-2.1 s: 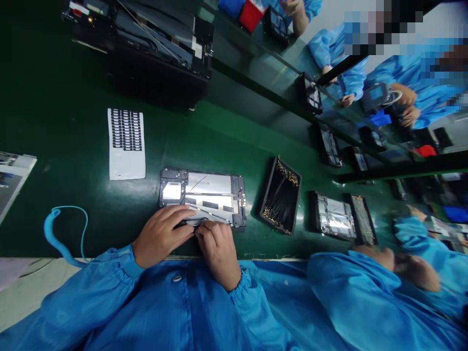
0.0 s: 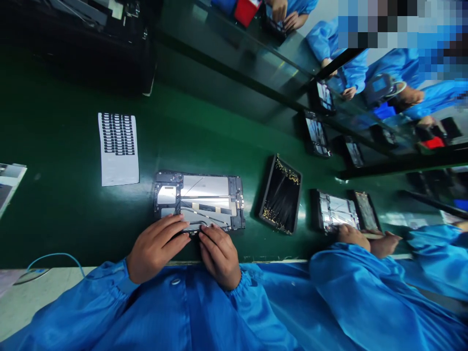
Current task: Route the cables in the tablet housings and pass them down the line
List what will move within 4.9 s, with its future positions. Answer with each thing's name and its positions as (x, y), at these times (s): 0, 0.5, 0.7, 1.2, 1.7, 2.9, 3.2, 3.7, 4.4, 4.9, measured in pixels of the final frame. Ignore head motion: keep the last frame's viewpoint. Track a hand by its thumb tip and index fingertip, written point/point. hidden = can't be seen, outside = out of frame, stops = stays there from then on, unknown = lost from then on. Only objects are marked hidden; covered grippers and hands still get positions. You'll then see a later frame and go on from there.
black tablet housing with cables: (199, 204) (202, 204) (200, 208) (196, 209) (196, 209) (182, 207) stops
left hand: (183, 240)/(190, 238) (184, 245)/(190, 239) (140, 201)/(149, 184) (127, 171)/(121, 142) (154, 201)/(155, 185) (202, 244)/(200, 247) (203, 244)/(204, 245) stops
right hand: (203, 247)/(198, 235) (200, 249)/(194, 238) (185, 227)/(177, 217) (128, 155)/(129, 159) (248, 204)/(246, 206) (213, 247)/(209, 244) (212, 247)/(208, 245) (219, 248)/(214, 243) (219, 248)/(214, 245) (216, 256)/(214, 243)

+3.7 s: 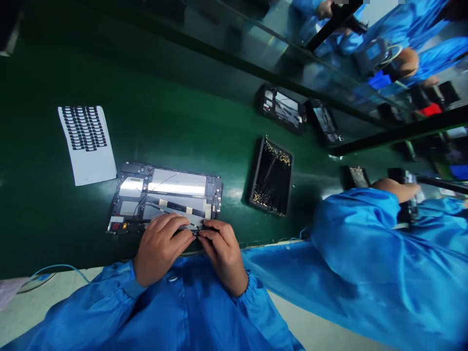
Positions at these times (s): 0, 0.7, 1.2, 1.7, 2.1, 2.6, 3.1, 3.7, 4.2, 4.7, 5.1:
black tablet housing with cables: (166, 203) (166, 203) (166, 203) (166, 204) (176, 170) (177, 144) stops
black tablet housing with cables: (282, 107) (282, 107) (282, 107) (282, 107) (282, 107) (282, 107) (238, 82) (190, 204) (177, 214) stops
left hand: (191, 236)/(190, 237) (191, 235)/(190, 237) (190, 236)/(190, 237) (152, 235)/(152, 212) (152, 195)/(148, 173) (196, 116)/(193, 88) unknown
right hand: (205, 238)/(198, 234) (204, 239)/(198, 237) (202, 247)/(198, 234) (200, 247)/(195, 233) (212, 198)/(212, 182) (216, 119)/(216, 103) (261, 88)/(266, 89) (237, 217)/(240, 198) (163, 202)/(162, 193) (86, 156)/(90, 158) (131, 176)/(131, 183)

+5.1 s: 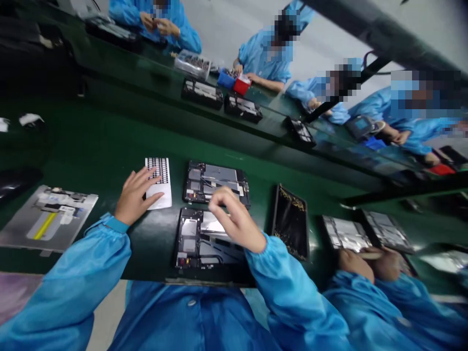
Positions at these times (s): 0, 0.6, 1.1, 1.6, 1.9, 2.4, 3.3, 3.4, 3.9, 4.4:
left hand: (163, 198)/(162, 182) (203, 270)/(203, 263) (208, 269)/(209, 262) (207, 268)/(208, 270) (207, 269)/(209, 270) (209, 268)/(209, 268) (208, 268)/(210, 269) (209, 268)/(209, 269) (185, 236)/(191, 228) (163, 198)/(159, 176)
right hand: (207, 206)/(206, 210) (211, 276)/(207, 273) (216, 273)/(212, 269) (214, 273)/(210, 270) (221, 274)/(217, 268) (219, 272)/(215, 269) (221, 274)/(216, 268) (222, 278)/(217, 268) (214, 269)/(207, 257) (164, 184)/(165, 186)

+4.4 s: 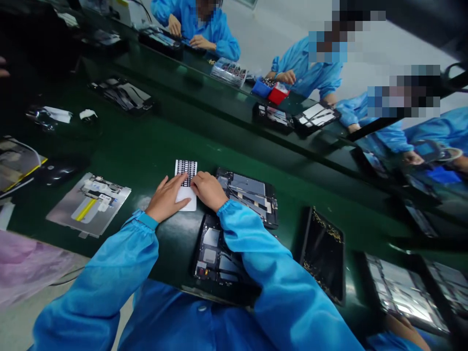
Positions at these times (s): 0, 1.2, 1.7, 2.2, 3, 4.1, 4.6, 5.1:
left hand: (189, 198)/(188, 175) (264, 288)/(262, 286) (264, 289)/(263, 290) (266, 289)/(267, 293) (269, 289)/(266, 291) (267, 287)/(267, 291) (265, 288)/(266, 291) (256, 295)/(264, 295)
right hand: (192, 184)/(192, 186) (271, 297)/(266, 293) (270, 297)/(263, 288) (275, 298)/(270, 290) (276, 296)/(272, 290) (273, 298)/(271, 291) (274, 299)/(270, 290) (267, 306)/(268, 291)

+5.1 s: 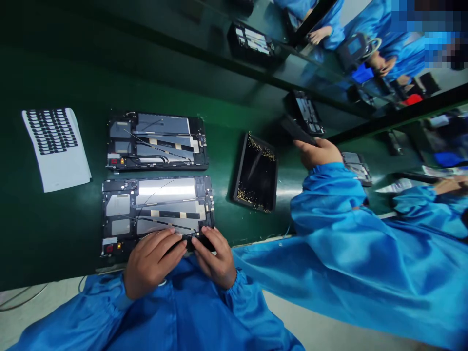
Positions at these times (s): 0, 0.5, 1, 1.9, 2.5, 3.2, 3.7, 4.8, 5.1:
black tablet housing with cables: (158, 215) (156, 222) (149, 140) (151, 143) (151, 141) (147, 136) (145, 136) (157, 138) (157, 138)
black tablet housing with cables: (298, 131) (298, 131) (298, 131) (298, 131) (298, 131) (298, 131) (298, 131) (197, 65) (192, 24)
left hand: (179, 250)/(186, 246) (121, 261)/(115, 232) (122, 167)/(111, 139) (114, 171)/(97, 132) (104, 169)/(91, 137) (105, 162)/(87, 130) (107, 159)/(88, 126) (171, 40)/(165, 35) (134, 19)/(132, 27)
right hand: (199, 250)/(192, 240) (204, 242)/(201, 226) (190, 167)/(191, 148) (190, 170)/(191, 153) (191, 168)/(189, 151) (191, 168)/(188, 146) (190, 167)/(187, 144) (221, 82)/(226, 83) (241, 52)/(237, 55)

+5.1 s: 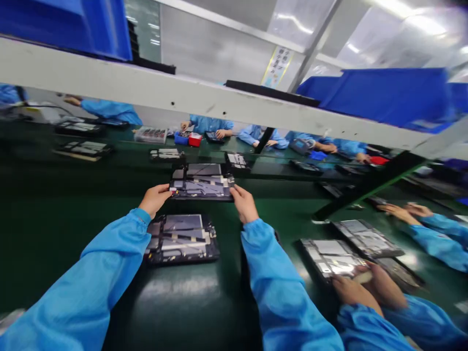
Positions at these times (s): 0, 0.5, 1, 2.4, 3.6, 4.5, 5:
black tablet housing with cables: (202, 183) (181, 347) outside (181, 321) stops
left hand: (175, 187)/(173, 185) outside (117, 286)/(107, 251) outside outside outside outside
right hand: (229, 186)/(228, 184) outside/(234, 330) (109, 292)/(112, 290) outside outside outside outside

